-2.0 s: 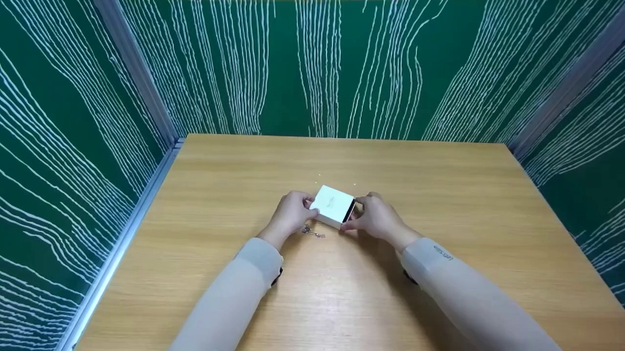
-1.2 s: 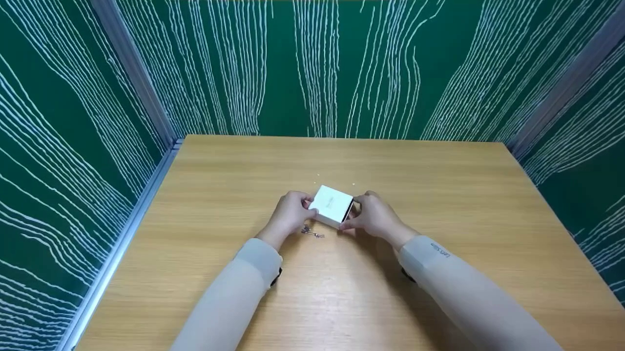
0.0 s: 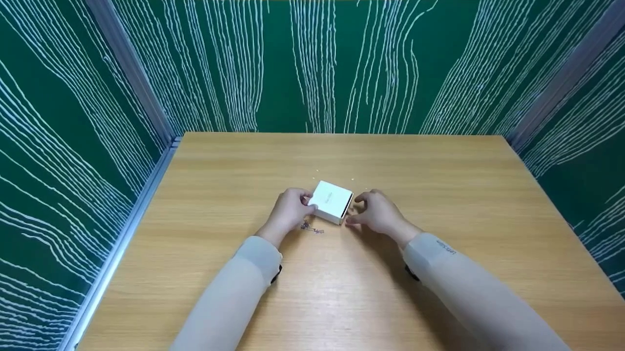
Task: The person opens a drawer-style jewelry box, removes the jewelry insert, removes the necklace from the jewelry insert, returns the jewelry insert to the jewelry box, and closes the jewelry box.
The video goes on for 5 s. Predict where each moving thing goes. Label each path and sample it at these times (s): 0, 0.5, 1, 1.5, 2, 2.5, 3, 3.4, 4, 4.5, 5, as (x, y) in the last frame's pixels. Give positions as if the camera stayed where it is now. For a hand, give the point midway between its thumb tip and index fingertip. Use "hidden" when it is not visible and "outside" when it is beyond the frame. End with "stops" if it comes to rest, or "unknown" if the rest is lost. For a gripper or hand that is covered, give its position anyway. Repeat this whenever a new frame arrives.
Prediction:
white jewelry box sleeve: (330, 201) (330, 201) (330, 201) (330, 201) (329, 200) (333, 199) (345, 202) (351, 206) (360, 217) (363, 226) (363, 234)
left hand: (327, 199) (328, 199) (328, 199) (328, 199) (327, 200) (330, 199) (342, 202) (350, 205) (355, 225) (363, 228) (360, 240)
right hand: (363, 209) (360, 209) (359, 208) (357, 209) (355, 202) (359, 204) (370, 208) (375, 213) (386, 224) (390, 234) (387, 245)

